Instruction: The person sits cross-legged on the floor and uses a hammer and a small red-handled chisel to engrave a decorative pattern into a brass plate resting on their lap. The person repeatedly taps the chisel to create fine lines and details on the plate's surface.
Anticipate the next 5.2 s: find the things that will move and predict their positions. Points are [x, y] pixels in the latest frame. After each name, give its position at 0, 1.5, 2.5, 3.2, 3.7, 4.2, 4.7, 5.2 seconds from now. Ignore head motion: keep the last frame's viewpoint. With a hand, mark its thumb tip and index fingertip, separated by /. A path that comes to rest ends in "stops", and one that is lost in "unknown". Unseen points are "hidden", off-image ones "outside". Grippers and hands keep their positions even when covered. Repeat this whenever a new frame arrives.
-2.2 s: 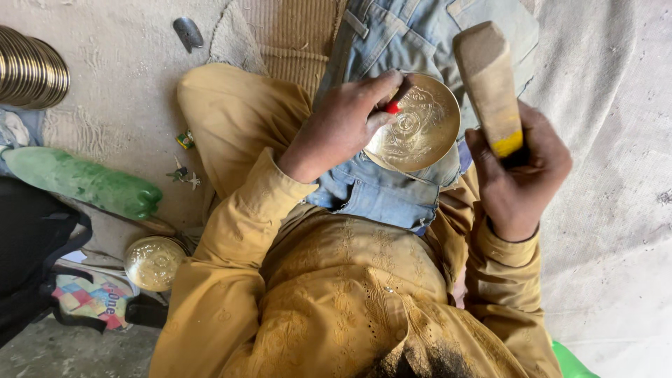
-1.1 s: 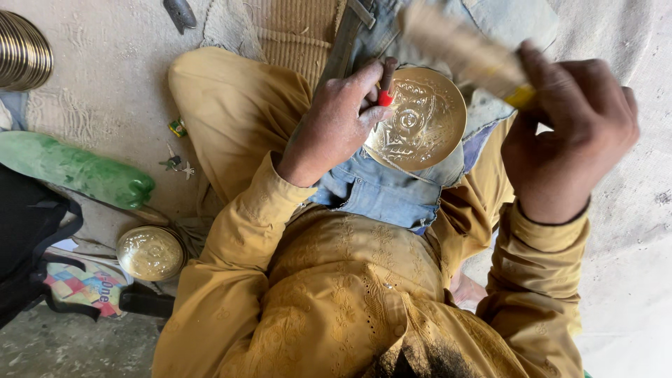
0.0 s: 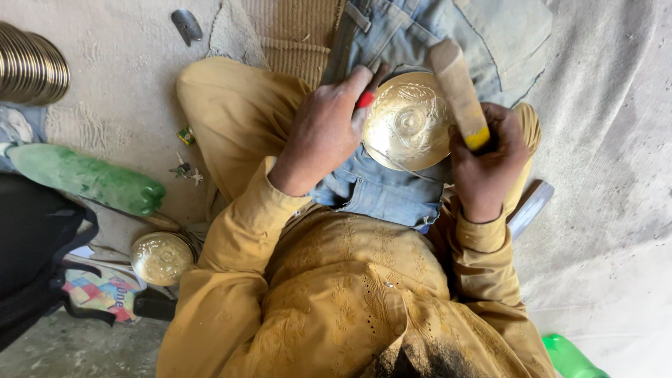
engraved brass plate: [408, 121] [410, 120] [410, 120] [455, 137] [421, 114] [415, 117] stops
small red-handled chisel: [366, 98] [379, 95] [371, 102] [397, 134] [374, 101] [385, 93] stops
wooden mallet with yellow handle: [466, 108] [483, 86] [466, 57] [528, 183] [496, 117] [492, 112] [471, 99] [484, 88]
left hand: [369, 105]/[369, 79] [390, 106]/[375, 87] [384, 116]/[369, 105] [391, 116]/[393, 108] [374, 102]/[381, 85] [394, 105]/[390, 73] [397, 108]/[388, 86] [394, 110]/[383, 89]
right hand: [452, 128]/[470, 114] [534, 87]/[511, 62] [514, 65]/[490, 36] [499, 139]/[530, 136] [453, 134]/[478, 118] [473, 148]/[501, 112] [510, 107]/[508, 81] [526, 96]/[513, 58]

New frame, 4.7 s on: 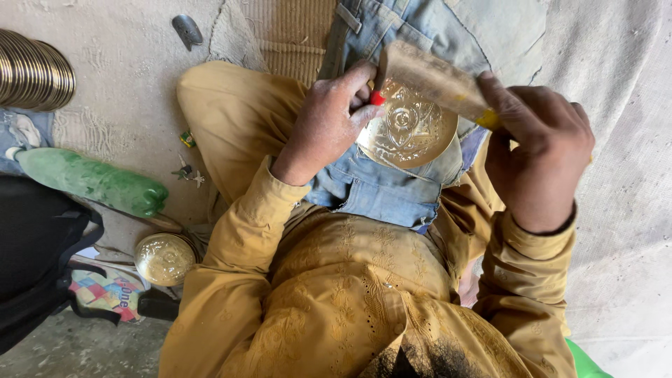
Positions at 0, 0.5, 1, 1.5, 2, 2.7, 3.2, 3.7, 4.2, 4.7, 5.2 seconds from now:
small red-handled chisel: [377, 96] [375, 94] [371, 95] [370, 97] [370, 99] [372, 107] [371, 101] [333, 72] [379, 83] [354, 101] [368, 80]
wooden mallet with yellow handle: [460, 97] [470, 85] [465, 90] [474, 60] [463, 83] [456, 96] [467, 58] [654, 145] [482, 129] [506, 74] [502, 74]
left hand: [387, 107]/[377, 85] [385, 109]/[373, 89] [382, 109]/[365, 90] [383, 108]/[372, 89] [382, 111]/[366, 99] [384, 113]/[378, 92] [381, 119]/[369, 106] [345, 77]/[340, 65] [367, 88]/[378, 70] [356, 100]/[364, 87] [364, 83]/[372, 68]
right hand: [500, 104]/[494, 78] [514, 93]/[498, 55] [512, 87]/[489, 66] [524, 98]/[493, 50] [512, 52]/[477, 43] [486, 90]/[459, 77] [508, 57]/[478, 34] outside [442, 150]/[456, 143] [448, 113]/[471, 102] [450, 110]/[468, 104]

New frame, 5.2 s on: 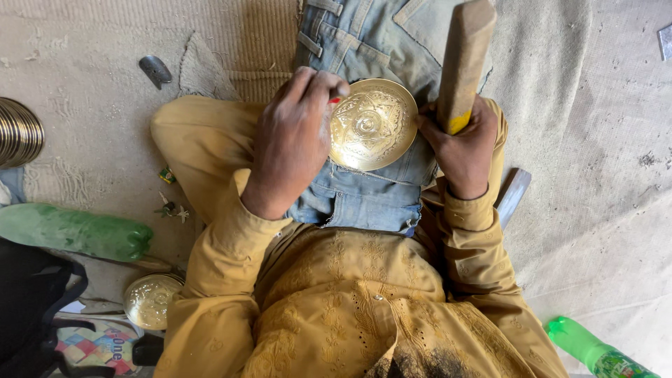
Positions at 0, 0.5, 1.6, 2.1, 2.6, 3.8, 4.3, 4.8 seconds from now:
small red-handled chisel: [335, 99] [397, 108] [411, 113] [420, 121] [424, 131] [424, 159] [418, 170] [427, 109]
wooden mallet with yellow handle: [462, 79] [479, 108] [506, 94] [503, 125] [492, 147] [495, 191] [473, 203] [490, 177]
left hand: [331, 101]/[337, 86] [405, 119]/[401, 95] [419, 130]/[419, 110] [419, 137]/[418, 120] [418, 151]/[429, 130] [409, 172]/[421, 161] [398, 174]/[422, 175] [435, 120]/[438, 106]
right hand: [418, 118]/[435, 110] [457, 135]/[476, 125] [526, 111]/[526, 111] [519, 135]/[520, 137] [492, 163]/[506, 159] [466, 193]/[477, 197] [469, 202]/[477, 207] [456, 175]/[471, 179]

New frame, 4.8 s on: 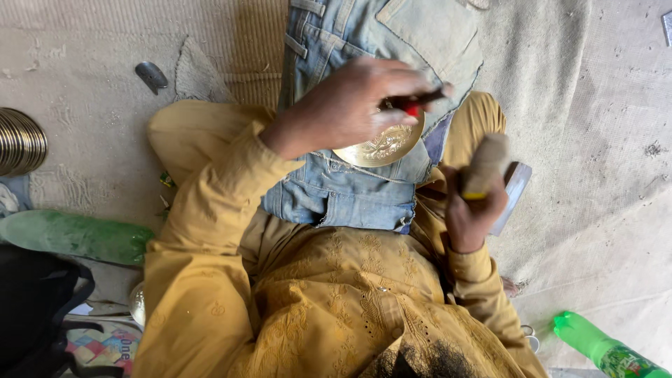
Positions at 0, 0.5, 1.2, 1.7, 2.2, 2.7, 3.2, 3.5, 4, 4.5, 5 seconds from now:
small red-handled chisel: [414, 105] [383, 120] [399, 103] [414, 107] [417, 110] [418, 115] [419, 120] [419, 123] [418, 130] [417, 137] [415, 145]
wooden mallet with yellow handle: [483, 171] [425, 63] [515, 84] [494, 103] [533, 82] [508, 106] [507, 116] [524, 114] [490, 132] [526, 133] [480, 152]
left hand: [422, 116]/[425, 102] [392, 131]/[389, 108] [412, 118]/[402, 84] [423, 122]/[423, 88] [419, 128]/[428, 77] [417, 132]/[423, 102] [416, 137]/[417, 117] [418, 141]/[416, 120] [418, 150]/[419, 133] [411, 159]/[412, 141] [405, 165]/[407, 147]
right hand: [449, 170]/[464, 173] [409, 82]/[428, 78] [509, 99]/[526, 107] [548, 96]/[538, 113] [552, 106]/[543, 112] [543, 126]/[536, 124] [520, 129]/[529, 123] [510, 138]/[518, 134] [492, 151]/[506, 148] [475, 164]/[489, 156] [467, 171]/[479, 165]

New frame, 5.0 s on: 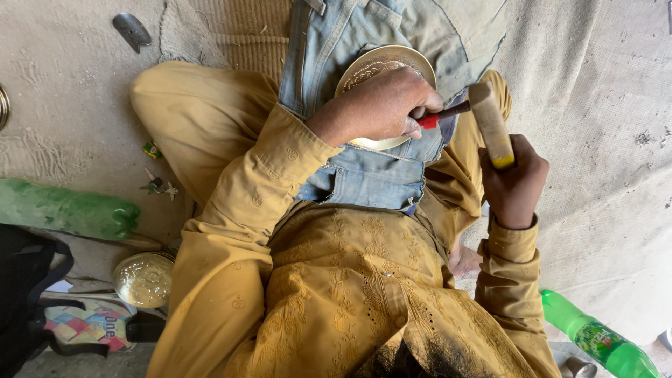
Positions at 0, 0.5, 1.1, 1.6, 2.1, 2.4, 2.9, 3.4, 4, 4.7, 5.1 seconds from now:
small red-handled chisel: [432, 120] [427, 127] [421, 136] [420, 96] [422, 103] [425, 115] [429, 124] [425, 130] [410, 80] [426, 82] [431, 84]
wooden mallet with yellow handle: [494, 130] [534, 135] [520, 149] [576, 234] [527, 130] [488, 132] [514, 156] [478, 158] [506, 143] [488, 68] [530, 80]
left hand: [419, 141]/[423, 122] [413, 147]/[420, 131] [404, 152]/[422, 137] [424, 118]/[431, 98] [420, 114]/[434, 92] [421, 129]/[442, 103] [416, 143]/[445, 121] [410, 145]/[422, 130] [413, 98]/[417, 76] [432, 103]/[428, 68] [431, 105]/[446, 55]
right hand: [479, 150]/[492, 144] [473, 154]/[486, 151] [471, 154]/[483, 153] [489, 181]/[509, 188] [461, 141]/[472, 145] [482, 142]/[495, 141] [479, 157]/[492, 162] [468, 167]/[479, 171] [457, 144]/[465, 154] [472, 115]/[497, 75] [552, 104]/[564, 71]

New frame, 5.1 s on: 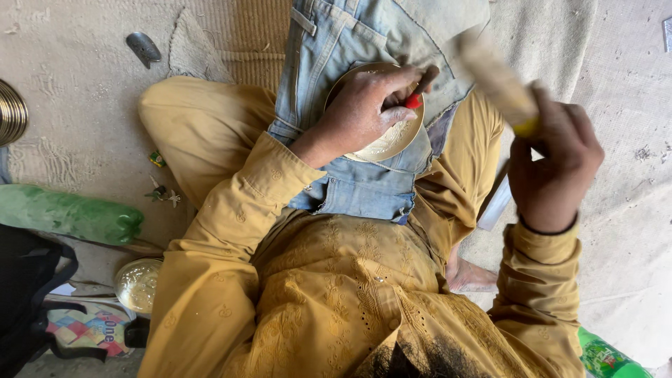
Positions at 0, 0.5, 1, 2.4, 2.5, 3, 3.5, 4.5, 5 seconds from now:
small red-handled chisel: [415, 98] [418, 99] [416, 100] [408, 112] [407, 113] [364, 96] [326, 76] [318, 102] [337, 99]
wooden mallet with yellow handle: [506, 94] [532, 91] [506, 102] [496, 103] [520, 98] [539, 115] [534, 165] [417, 81] [404, 105]
left hand: [416, 118]/[427, 71] [416, 118]/[435, 66] [416, 119]/[422, 85] [410, 127]/[406, 114] [412, 129]/[404, 117] [375, 107]/[369, 89] [331, 83]/[324, 72] [338, 110]/[320, 97] [352, 106]/[333, 83]
right hand: [529, 117]/[536, 86] [549, 113]/[550, 87] [534, 122]/[528, 95] [521, 120]/[515, 115] [534, 114]/[558, 102] [501, 142]/[537, 124] [435, 170]/[458, 149] [415, 117]/[432, 87] [409, 138]/[421, 107]

